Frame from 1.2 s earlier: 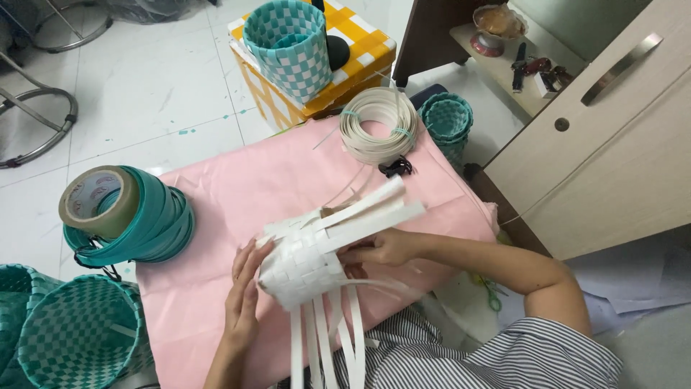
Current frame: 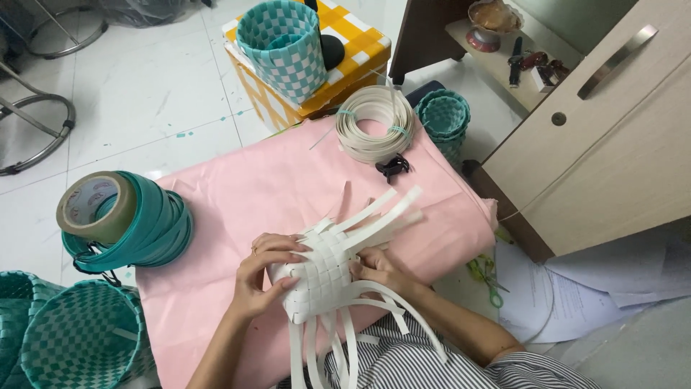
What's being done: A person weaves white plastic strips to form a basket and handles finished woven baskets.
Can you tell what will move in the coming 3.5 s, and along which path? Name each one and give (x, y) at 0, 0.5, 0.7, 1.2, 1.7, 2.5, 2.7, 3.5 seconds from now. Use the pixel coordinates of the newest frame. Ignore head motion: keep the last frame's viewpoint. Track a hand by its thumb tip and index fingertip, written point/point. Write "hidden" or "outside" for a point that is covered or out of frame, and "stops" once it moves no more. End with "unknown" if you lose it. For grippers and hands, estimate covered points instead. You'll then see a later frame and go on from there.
unfinished white woven basket: (314, 277) (305, 268) (306, 263) (306, 262) (306, 264) (308, 261) (305, 262) (302, 263)
left hand: (297, 277)/(300, 263) (351, 303)/(350, 251) (361, 302)/(351, 245) (359, 295)/(345, 241) (320, 291)/(270, 238) (321, 288)/(277, 240) (320, 287)/(272, 242) (318, 291)/(265, 246)
right hand: (351, 265)/(345, 270) (343, 275)/(355, 292) (346, 269)/(360, 288) (347, 265)/(343, 278) (342, 262)/(344, 262) (338, 270)/(345, 277) (339, 269)/(345, 268) (333, 272)/(333, 283)

